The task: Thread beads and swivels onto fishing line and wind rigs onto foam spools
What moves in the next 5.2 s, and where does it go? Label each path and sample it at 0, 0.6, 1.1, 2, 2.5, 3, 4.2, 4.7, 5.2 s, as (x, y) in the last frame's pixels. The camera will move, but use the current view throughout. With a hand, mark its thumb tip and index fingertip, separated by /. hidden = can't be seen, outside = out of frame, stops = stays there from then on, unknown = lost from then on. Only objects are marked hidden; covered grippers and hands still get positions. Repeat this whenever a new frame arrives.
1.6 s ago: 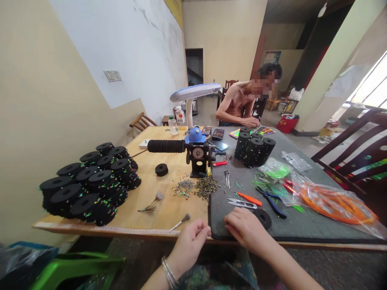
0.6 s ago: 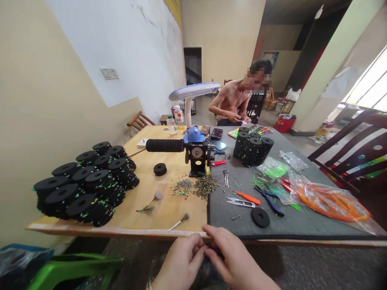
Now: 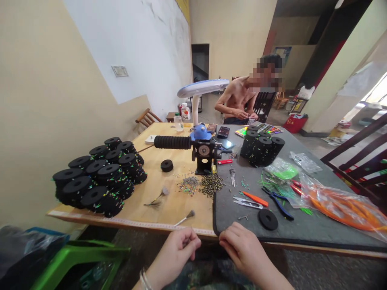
dark bead bunch with white stem: (187, 217) (187, 217) (187, 217) (205, 253) (209, 256) (209, 253) (203, 252) stops
left hand: (201, 239)/(197, 250) (205, 248)/(204, 260) (199, 238)/(196, 251) (210, 246)/(205, 247) (215, 249)/(210, 253) (217, 251)/(212, 256) stops
right hand: (224, 240)/(220, 243) (207, 253)/(201, 246) (218, 250)/(216, 257) (219, 236)/(222, 244) (212, 246)/(216, 253) (213, 247)/(216, 253) (212, 258)/(216, 264) (213, 259)/(219, 264) (214, 256)/(219, 262)

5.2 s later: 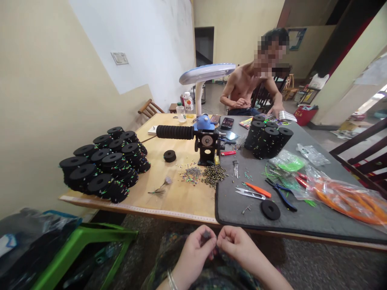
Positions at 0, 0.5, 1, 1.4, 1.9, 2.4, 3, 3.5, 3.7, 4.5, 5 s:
dark bead bunch with white stem: (207, 236) (210, 239) (209, 239) (205, 237) (200, 228) (205, 235) (200, 233) (200, 234) (200, 233) (198, 233) (208, 241)
left hand: (220, 237)/(216, 243) (218, 240)/(217, 245) (217, 240)/(218, 244) (218, 236)/(220, 241) (210, 223)/(212, 226) (220, 231)/(220, 234) (215, 227)/(215, 236) (215, 229)/(215, 238) (212, 228)/(212, 237) (212, 229)/(210, 239) (216, 236)/(209, 236)
right hand: (216, 242)/(221, 247) (218, 237)/(220, 239) (220, 226)/(225, 232) (219, 231)/(222, 236) (230, 241)/(231, 244) (226, 232)/(230, 238) (223, 229)/(220, 209) (217, 233)/(216, 239) (225, 231)/(222, 214) (213, 235)/(215, 244) (215, 231)/(220, 238)

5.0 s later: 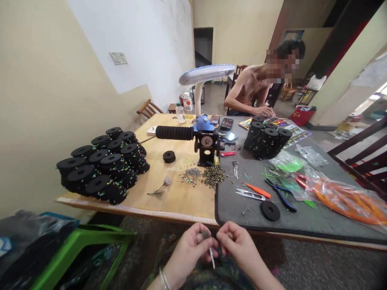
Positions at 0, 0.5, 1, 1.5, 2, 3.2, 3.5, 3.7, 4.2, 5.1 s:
dark bead bunch with white stem: (208, 242) (210, 242) (210, 242) (207, 238) (207, 238) (207, 238) (203, 233) (203, 231) (197, 231) (200, 232)
left hand: (216, 238)/(209, 237) (219, 239)/(213, 244) (217, 238)/(214, 241) (216, 232)/(212, 240) (216, 232)/(212, 239) (218, 240)/(217, 248) (215, 232)/(216, 238) (213, 229)/(216, 232) (207, 227)/(210, 225) (215, 235)/(211, 244)
right hand: (215, 232)/(220, 240) (211, 234)/(217, 240) (214, 232)/(218, 239) (213, 237)/(219, 247) (212, 237)/(219, 247) (216, 229)/(221, 240) (215, 237)/(218, 243) (218, 245)/(221, 251) (224, 237)/(228, 243) (227, 226)/(221, 213)

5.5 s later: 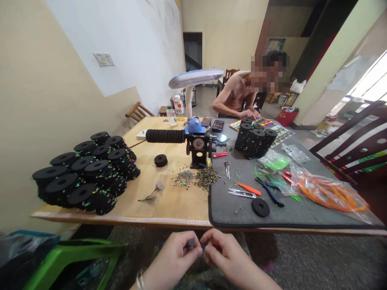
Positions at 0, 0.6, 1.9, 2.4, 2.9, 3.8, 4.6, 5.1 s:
dark bead bunch with white stem: (191, 244) (189, 215) (187, 207) stops
pale grey bead bunch on wires: (158, 187) (158, 187) (159, 176) (199, 238) (198, 237) (195, 240) (191, 239) (191, 239)
left hand: (202, 248)/(200, 257) (189, 216)/(192, 221) (163, 180)/(163, 177) (208, 243)/(203, 244) (210, 240)/(204, 242) (208, 240)/(205, 245) (204, 236)/(202, 241) (204, 236)/(202, 242)
right hand: (206, 246)/(201, 247) (214, 232)/(217, 239) (214, 225)/(216, 232) (208, 234)/(211, 243) (206, 240)/(207, 248) (207, 237)/(211, 244) (203, 242)/(208, 252) (204, 241)/(209, 252)

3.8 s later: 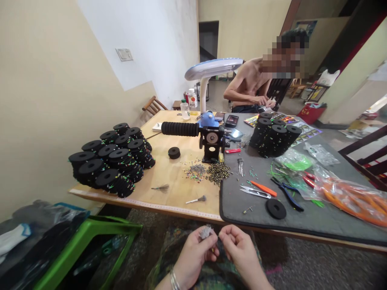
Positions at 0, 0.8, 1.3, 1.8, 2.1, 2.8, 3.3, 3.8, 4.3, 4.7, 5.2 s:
left hand: (218, 234)/(215, 238) (215, 230)/(212, 234) (215, 230)/(212, 235) (216, 230)/(213, 235) (215, 230)/(213, 235) (218, 234)/(215, 237) (220, 236)/(216, 241) (219, 239)/(217, 242) (218, 236)/(216, 240) (214, 233)/(214, 236) (220, 240)/(215, 247)
right hand: (218, 231)/(221, 238) (214, 235)/(218, 246) (214, 235)/(219, 246) (216, 233)/(220, 245) (215, 234)/(219, 246) (217, 230)/(219, 239) (223, 225)/(225, 234) (223, 228)/(225, 237) (218, 232)/(220, 238) (220, 240)/(220, 248) (223, 239)/(221, 245)

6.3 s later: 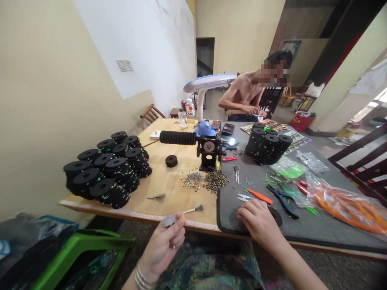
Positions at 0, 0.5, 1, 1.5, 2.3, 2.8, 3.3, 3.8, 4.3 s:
pale grey bead bunch on wires: (170, 222) (184, 222) (177, 204) (181, 198) stops
silver thread snips: (249, 198) (249, 198) (249, 198) (249, 198) (249, 199) (256, 205) (225, 229) (222, 231) (222, 231)
left hand: (184, 220)/(182, 224) (199, 221)/(195, 227) (184, 207)/(184, 205) (200, 216)/(201, 211) (216, 224)/(216, 229) (220, 227)/(218, 234) (221, 230)/(218, 235) (221, 233)/(219, 237) (218, 232)/(219, 237)
right hand: (239, 214)/(238, 217) (214, 226)/(208, 207) (209, 216)/(212, 227) (212, 214)/(214, 224) (255, 203)/(251, 204) (255, 205)/(250, 203) (226, 233)/(228, 241) (222, 233)/(226, 247) (223, 235)/(227, 245)

